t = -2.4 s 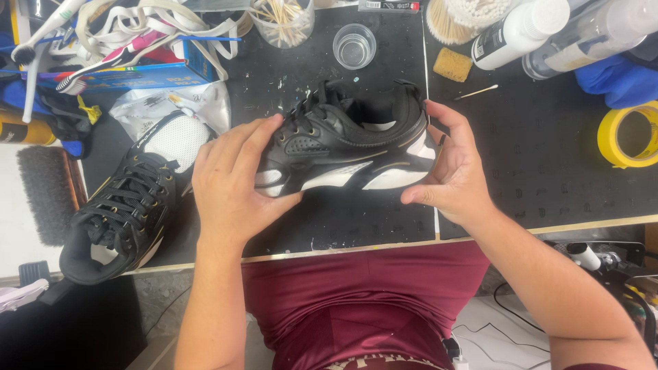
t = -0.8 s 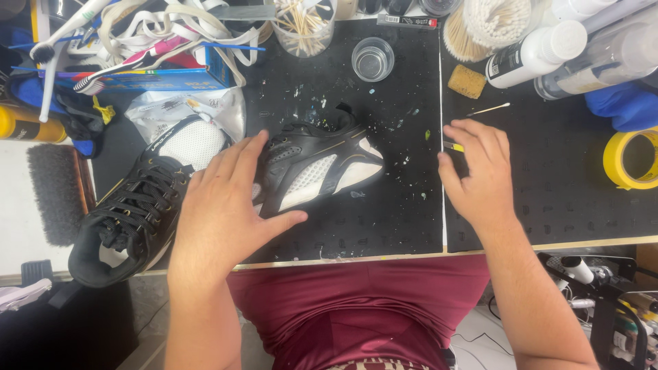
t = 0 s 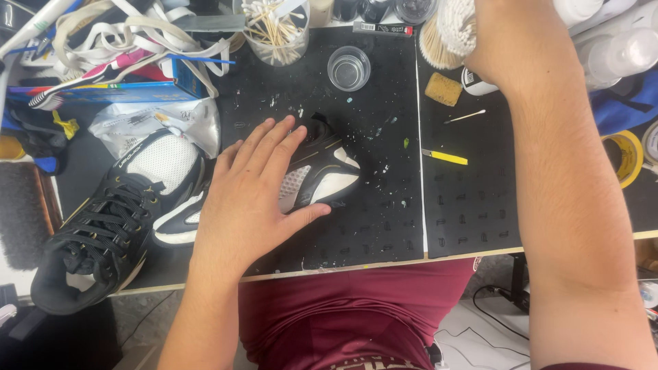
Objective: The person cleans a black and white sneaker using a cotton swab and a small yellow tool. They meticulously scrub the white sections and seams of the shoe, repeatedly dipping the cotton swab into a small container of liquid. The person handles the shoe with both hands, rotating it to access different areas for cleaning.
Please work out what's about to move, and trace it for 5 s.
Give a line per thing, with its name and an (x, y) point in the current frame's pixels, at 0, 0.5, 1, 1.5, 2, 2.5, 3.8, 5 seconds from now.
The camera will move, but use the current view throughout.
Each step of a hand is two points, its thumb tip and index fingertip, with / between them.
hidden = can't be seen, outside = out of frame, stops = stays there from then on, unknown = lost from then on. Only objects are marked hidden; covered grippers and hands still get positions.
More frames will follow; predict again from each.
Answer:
black and white sneaker: (269, 185) (268, 185) (268, 184) (266, 183) (267, 183) (270, 181) (271, 187) (283, 189)
wooden cotton swab: hidden hidden hidden hidden (519, 74) (415, 142) (395, 97) (366, 160)
left hand: (327, 211)/(296, 128) (308, 217)/(306, 131) (310, 218)/(308, 132) (310, 215)/(308, 131) (311, 212)/(307, 131) (314, 210)/(309, 129) (316, 211)/(309, 139) (344, 157)/(328, 157)
right hand: (472, 55)/(478, 6) (450, 60)/(483, 13) (489, 5)/(497, 3) (469, 32)/(469, 32) (503, 72)/(506, 40) (418, 143)/(404, 136) (402, 101)/(406, 94) (363, 162)/(363, 159)

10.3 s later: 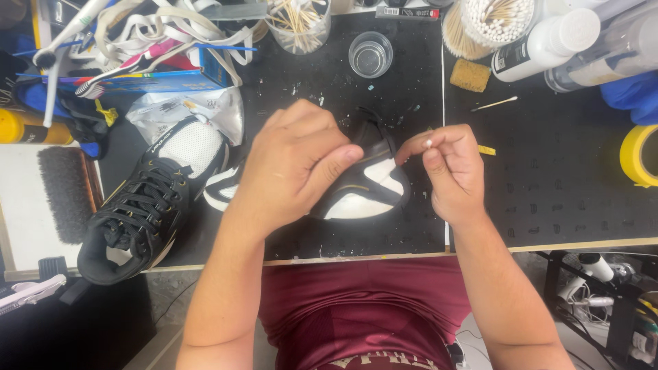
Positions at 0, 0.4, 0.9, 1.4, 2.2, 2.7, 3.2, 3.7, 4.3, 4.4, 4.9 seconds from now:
black and white sneaker: (319, 175) (315, 181) (298, 176) (297, 161) (288, 173) (296, 177) (296, 175) (296, 175) (295, 169) stops
wooden cotton swab: (428, 145) (434, 158) (426, 148) (396, 66) (409, 98) (393, 174) (389, 175) (387, 169) (397, 64) (390, 56) (397, 119)
left hand: (360, 155)/(344, 154) (363, 171)/(351, 167) (362, 139)/(331, 145) (340, 123)/(332, 122) (338, 211)/(332, 126) (340, 196)/(341, 121) (341, 194)/(342, 119) (341, 194)/(343, 119) (341, 182)/(326, 104) stops
right hand: (429, 152)/(430, 147) (427, 164)/(434, 154) (423, 149)/(439, 146) (391, 66)/(401, 62) (410, 97)/(408, 98) (386, 175)/(388, 167) (375, 175)/(375, 165) (377, 168)/(380, 165) (391, 67)/(398, 65) (385, 61)/(389, 56) (391, 120)/(392, 114)

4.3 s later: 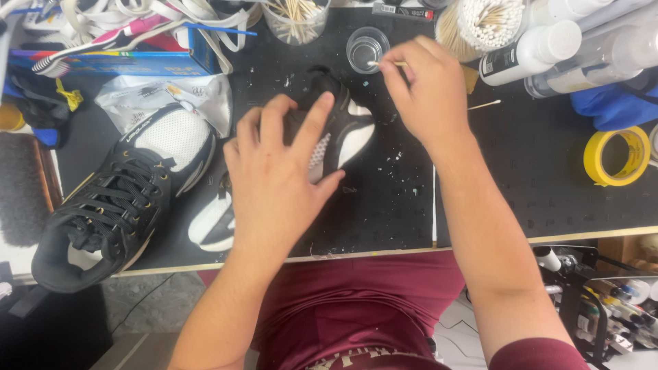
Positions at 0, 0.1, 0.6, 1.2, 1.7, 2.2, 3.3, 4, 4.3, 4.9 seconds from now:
wooden cotton swab: (391, 64) (384, 56) (394, 117) (375, 151) (372, 153) (372, 153) (363, 135) stops
right hand: (385, 67)/(392, 65) (378, 60)/(382, 56) (388, 118)/(390, 112) (362, 153)/(364, 146) (362, 153)/(364, 146) (361, 154)/(365, 149) (364, 143)/(361, 131) (366, 144)/(362, 134) (363, 150)/(359, 140) (360, 145)/(358, 134)

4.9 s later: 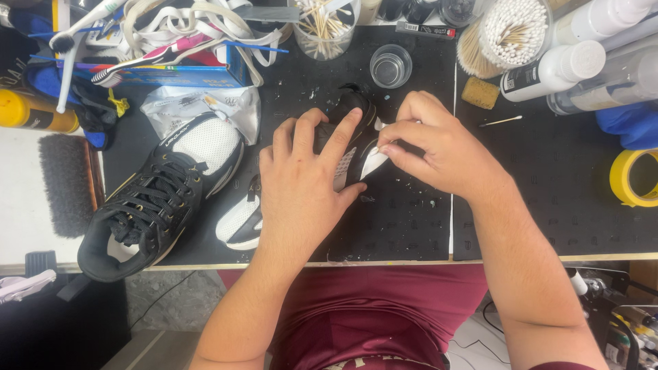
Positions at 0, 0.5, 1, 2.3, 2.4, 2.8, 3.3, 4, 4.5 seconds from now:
wooden cotton swab: (387, 147) (388, 146) (385, 152) (385, 149) (389, 145) (389, 149) (390, 145) (406, 156) (392, 165)
right hand: (383, 156)/(381, 145) (383, 156)/(383, 145) (383, 157)/(384, 147) (383, 155)/(384, 147) (384, 152)/(385, 145) (381, 156)/(383, 147) (383, 154)/(385, 144) (385, 163)/(389, 157) (382, 165)/(384, 160)

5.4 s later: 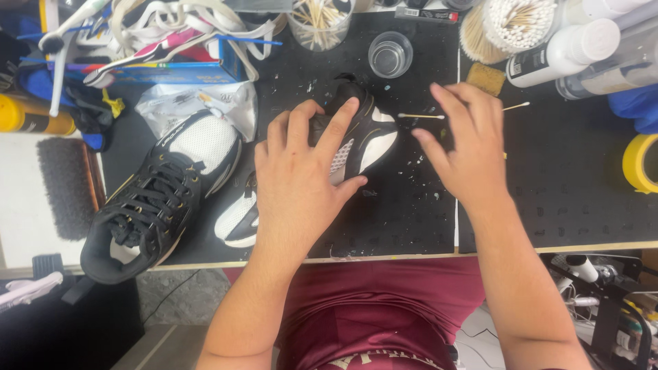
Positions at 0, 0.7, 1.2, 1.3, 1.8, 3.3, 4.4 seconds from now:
small yellow utility knife: (505, 155) (465, 160) (437, 179) (416, 171) (392, 161) (387, 161) (393, 156)
right hand: (428, 132)/(443, 108) (458, 166)/(463, 158) (422, 171)/(430, 167) (409, 167)/(416, 163) (386, 156)/(388, 147) (383, 159)/(384, 149) (402, 155)/(398, 145)

